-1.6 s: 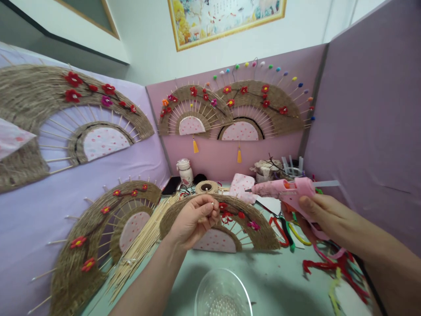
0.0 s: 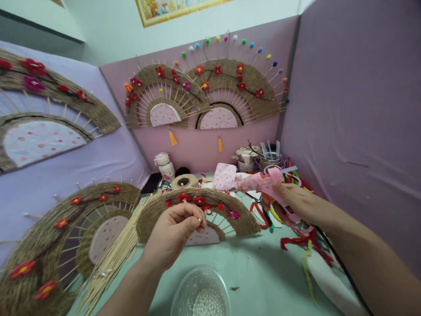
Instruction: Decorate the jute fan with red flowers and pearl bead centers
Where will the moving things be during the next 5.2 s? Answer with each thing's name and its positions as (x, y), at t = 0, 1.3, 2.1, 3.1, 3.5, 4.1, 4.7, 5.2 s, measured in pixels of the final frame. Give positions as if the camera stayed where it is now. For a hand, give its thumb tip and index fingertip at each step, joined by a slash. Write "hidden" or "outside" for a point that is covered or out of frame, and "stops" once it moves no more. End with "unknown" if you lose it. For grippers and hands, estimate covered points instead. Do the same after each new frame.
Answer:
pink hot glue gun: (268, 183) hidden (267, 182) (302, 168) (308, 165) (311, 165) (317, 165) (312, 166)
left hand: (202, 218)/(200, 222) (203, 218)/(200, 222) (202, 218)/(199, 222) (227, 182)/(229, 188) (229, 184)/(230, 189) (229, 185)/(229, 191) (232, 182)/(235, 188) (230, 189)/(231, 190)

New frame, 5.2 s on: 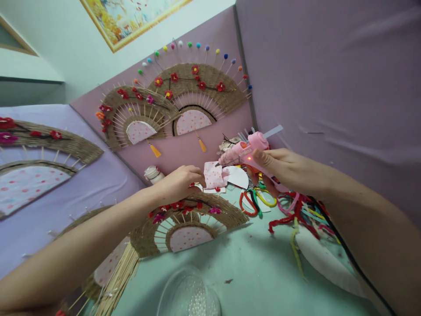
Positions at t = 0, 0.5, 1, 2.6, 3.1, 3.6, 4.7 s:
pink hot glue gun: (250, 152) (249, 153) (249, 152) (246, 159) (249, 154) (248, 157) (261, 190)
right hand: (247, 153)/(257, 180) (244, 153)/(256, 179) (244, 153)/(254, 179) (247, 158)/(253, 181) (248, 156)/(266, 184) (246, 158)/(265, 187) (264, 188)/(256, 202)

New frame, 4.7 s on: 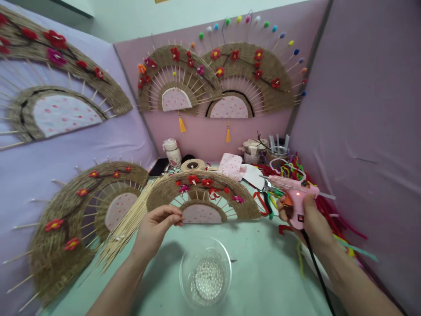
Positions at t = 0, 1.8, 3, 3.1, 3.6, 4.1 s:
pink hot glue gun: (297, 192) (267, 207) (271, 209) (278, 207) (282, 216) (280, 216)
jute fan with red flowers: (201, 197) (195, 196) stops
right hand: (306, 191)/(284, 202) (278, 202)/(258, 200) (283, 205)/(262, 204) (290, 206)/(266, 205) (294, 218)/(265, 221) (291, 218)/(266, 214)

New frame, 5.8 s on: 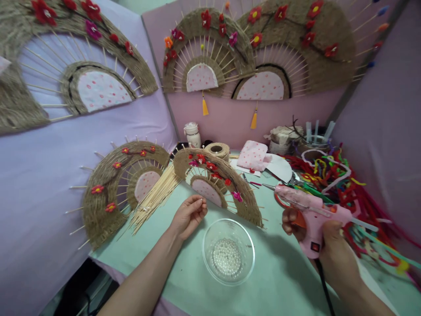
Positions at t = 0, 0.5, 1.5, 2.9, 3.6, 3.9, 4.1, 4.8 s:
pink hot glue gun: (312, 212) (311, 216) (307, 215) (307, 215) (308, 213) (332, 208) (347, 207) (366, 208)
small white pearl bead: (203, 201) (203, 200) (202, 199) (202, 199) (222, 189) hidden hidden hidden
left hand: (202, 201)/(201, 198) (203, 199)/(201, 198) (201, 197)/(201, 199) (201, 197)/(201, 200) (219, 188)/(221, 189) (275, 188)/(266, 188) (270, 190)/(261, 188) (272, 189)/(259, 187)
right hand: (331, 217)/(288, 217) (322, 224)/(286, 224) (320, 224)/(284, 226) (320, 222)/(286, 229) (316, 216)/(288, 225) (345, 216)/(302, 222) (365, 213)/(313, 218) (392, 218)/(324, 219)

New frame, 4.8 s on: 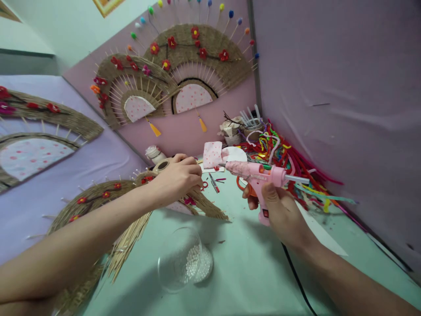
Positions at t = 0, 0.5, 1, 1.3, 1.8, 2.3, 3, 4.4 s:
left hand: (206, 187)/(201, 189) (207, 186)/(200, 189) (205, 189)/(203, 189) (201, 187)/(204, 188) (197, 185)/(203, 188) (201, 191)/(201, 191) (200, 187)/(201, 188) (198, 188)/(205, 184)

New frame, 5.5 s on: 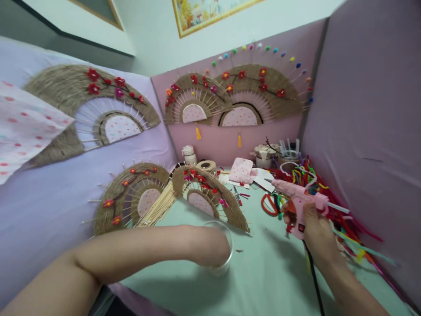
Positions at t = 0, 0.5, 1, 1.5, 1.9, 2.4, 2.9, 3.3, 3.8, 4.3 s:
pink hot glue gun: (303, 200) (301, 200) (298, 204) (292, 218) (286, 220) (290, 230) (288, 227) stops
small white pearl bead: hidden hidden (184, 219) (194, 211) (198, 212) stops
left hand: (212, 261)/(207, 264) (209, 260)/(206, 264) (183, 216)/(182, 215) (194, 209)/(192, 208) (198, 210)/(195, 209) (200, 211)/(198, 210) stops
right hand: (306, 200)/(286, 211) (307, 201)/(287, 212) (303, 207)/(281, 217) (295, 223)/(275, 227) (289, 220)/(274, 233) (293, 233)/(280, 248) (290, 229)/(278, 247) (292, 231)/(277, 246) (290, 232)/(277, 247) (290, 230)/(278, 249)

